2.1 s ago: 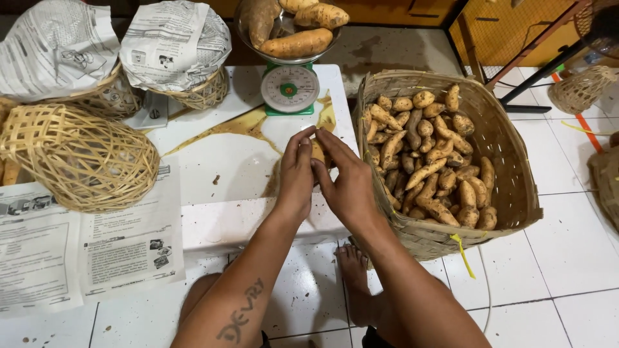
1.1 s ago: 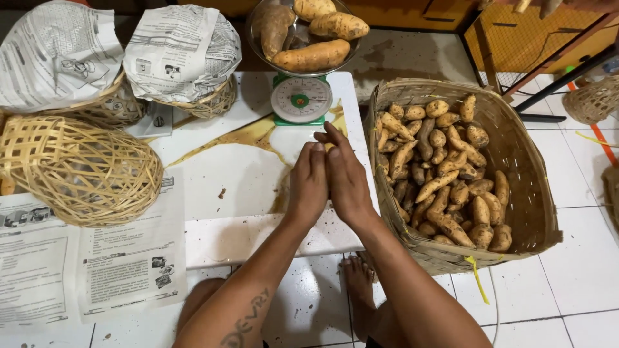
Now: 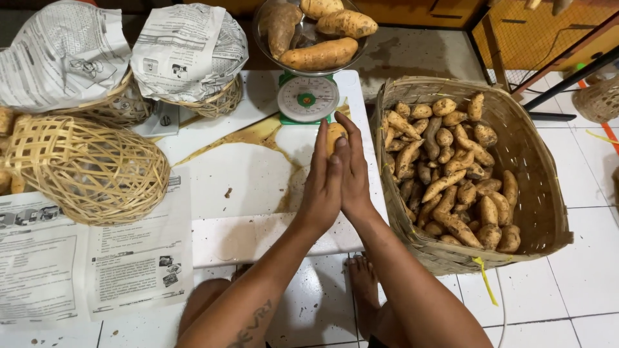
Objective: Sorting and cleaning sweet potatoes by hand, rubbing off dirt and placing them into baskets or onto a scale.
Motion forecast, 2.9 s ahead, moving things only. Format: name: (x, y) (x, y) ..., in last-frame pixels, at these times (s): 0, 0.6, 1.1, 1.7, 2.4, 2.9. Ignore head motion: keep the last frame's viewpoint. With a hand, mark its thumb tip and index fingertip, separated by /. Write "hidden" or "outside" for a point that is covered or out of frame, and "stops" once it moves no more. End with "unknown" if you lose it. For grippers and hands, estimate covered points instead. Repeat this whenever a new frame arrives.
small yellowish sweet potato: (335, 141) (338, 142) (330, 154) (345, 153) (330, 161) (331, 159)
left hand: (318, 147)/(325, 135) (331, 149)/(328, 121) unknown
right hand: (342, 143)/(336, 114) (337, 150)/(336, 118) (330, 156)/(328, 128) (337, 154)/(339, 125) (322, 163)/(322, 134) (327, 159)/(322, 134)

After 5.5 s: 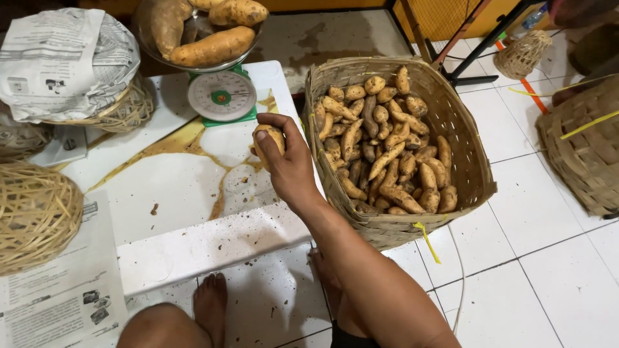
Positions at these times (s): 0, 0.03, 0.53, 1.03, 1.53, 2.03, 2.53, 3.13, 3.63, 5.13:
small yellowish sweet potato: (270, 142) (269, 142) (267, 143) (266, 144) (261, 145) (267, 158) (272, 170) (279, 170) (275, 166) (269, 165)
left hand: outside/(178, 13) (174, 1)/(179, 18) (148, 83)/(158, 102) (118, 316)/outside (246, 158)/(248, 142) (253, 145)/(270, 150) (245, 140)/(264, 148) (272, 147)/(279, 156) (263, 147)/(274, 158) (244, 142)/(251, 140)
right hand: (261, 133)/(259, 115) (261, 133)/(259, 115) (258, 133)/(258, 115) (255, 136)/(256, 118) (263, 137)/(257, 121) (262, 138)/(239, 117) (270, 134)/(243, 125) (280, 124)/(244, 130) (277, 129)/(252, 113) (269, 137)/(246, 116)

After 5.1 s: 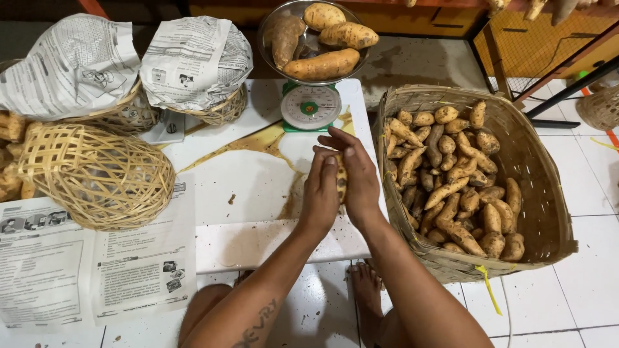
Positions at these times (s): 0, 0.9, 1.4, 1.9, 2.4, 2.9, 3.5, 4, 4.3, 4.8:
small yellowish sweet potato: (339, 177) (317, 157) (315, 159) (327, 159) (323, 163) (322, 161) (320, 159) (328, 163) (337, 154) (323, 158)
left hand: (319, 153)/(322, 151) (307, 152)/(311, 151) (332, 152)/(315, 151) (318, 152)/(324, 152) (325, 152)/(326, 151) (307, 151)/(318, 157) (308, 151)/(318, 146) (316, 146)/(317, 122) (315, 149)/(318, 122) (322, 157)/(325, 127)
right hand: (347, 151)/(328, 130) (313, 174)/(313, 141) (337, 164)/(329, 143) (325, 166)/(323, 137) (334, 161)/(326, 134) (328, 165)/(326, 135) (322, 161)/(328, 131) (328, 166)/(334, 135) (327, 163)/(342, 133) (320, 171)/(326, 145)

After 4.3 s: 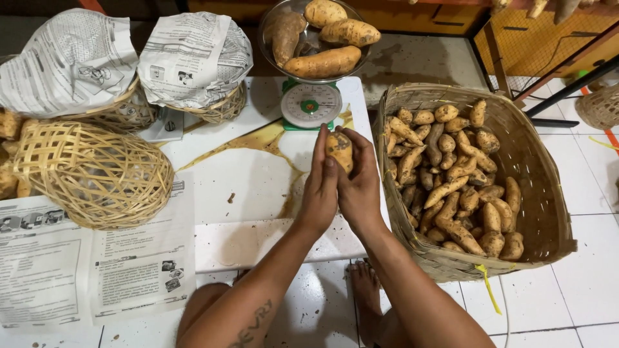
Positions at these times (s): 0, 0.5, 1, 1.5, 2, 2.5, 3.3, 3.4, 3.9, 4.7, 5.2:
small yellowish sweet potato: (339, 153) (325, 156) (320, 160) (320, 149) (322, 153) (323, 155) (323, 152) (322, 151) (336, 164) (335, 153) (328, 159)
left hand: (317, 148)/(320, 120) (324, 155)/(327, 125) (305, 147)/(324, 127) (327, 157)/(320, 120) (330, 164)/(331, 130) (331, 166)/(333, 136) (332, 158)/(328, 128) (322, 153)/(327, 128) (333, 158)/(332, 129) (320, 151)/(319, 127) (316, 152)/(329, 135)
right hand: (329, 162)/(344, 131) (321, 170)/(328, 143) (311, 173)/(325, 146) (336, 159)/(331, 137) (340, 155)/(337, 150) (342, 157)/(340, 155) (351, 152)/(342, 139) (338, 157)/(333, 139) (348, 151)/(332, 138) (335, 154)/(336, 131) (316, 174)/(336, 148)

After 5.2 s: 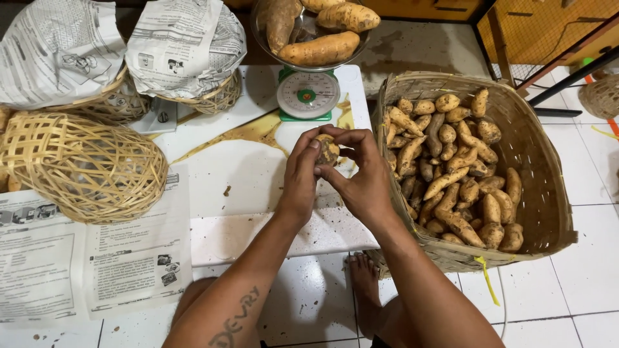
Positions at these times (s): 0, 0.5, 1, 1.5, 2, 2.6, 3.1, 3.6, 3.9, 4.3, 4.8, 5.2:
small yellowish sweet potato: (326, 151) (327, 146) (335, 147) (328, 155) (334, 156) (331, 151) (334, 152) (332, 153) (328, 147) (346, 147) (344, 148) (329, 142)
left hand: (314, 143)/(327, 125) (314, 143)/(316, 118) (336, 152)/(330, 124) (315, 142)/(324, 132) (324, 146)/(341, 131) (334, 151)/(340, 131) (339, 156)/(343, 137) (336, 155)/(342, 137) (322, 149)/(331, 129) (329, 150)/(330, 120) (344, 162)/(338, 124) (343, 165)/(337, 128)
right hand: (314, 166)/(335, 140) (322, 156)/(331, 129) (354, 141)/(340, 121) (345, 144)/(329, 126) (343, 142)/(328, 124) (344, 146)/(329, 122) (350, 156)/(332, 129) (350, 160)/(331, 129) (334, 160)/(329, 124) (358, 136)/(346, 109) (360, 134)/(355, 134) (335, 147)/(332, 118)

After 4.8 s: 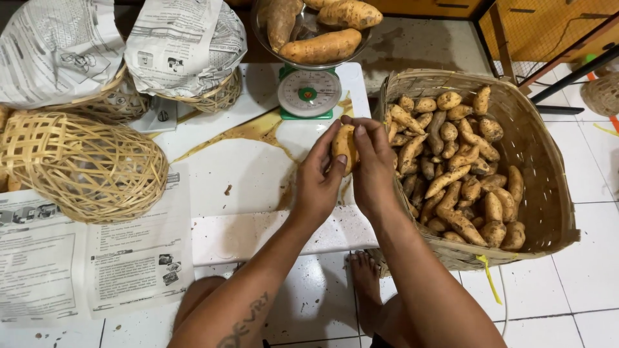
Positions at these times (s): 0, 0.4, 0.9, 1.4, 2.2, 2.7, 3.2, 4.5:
small yellowish sweet potato: (344, 147) (329, 141) (332, 155) (328, 148) (335, 149) (326, 156) (326, 157) (325, 148)
left hand: (344, 160)/(338, 122) (344, 164)/(338, 127) (346, 158)/(335, 122) (340, 150)/(332, 119) (337, 145)/(335, 123) (316, 140)/(319, 123) stops
right hand: (361, 132)/(355, 132) (335, 145)/(333, 116) (335, 155)/(337, 128) (342, 150)/(332, 129) (355, 144)/(336, 122) (340, 150)/(325, 141) (332, 152)/(322, 143) (343, 148)/(329, 147)

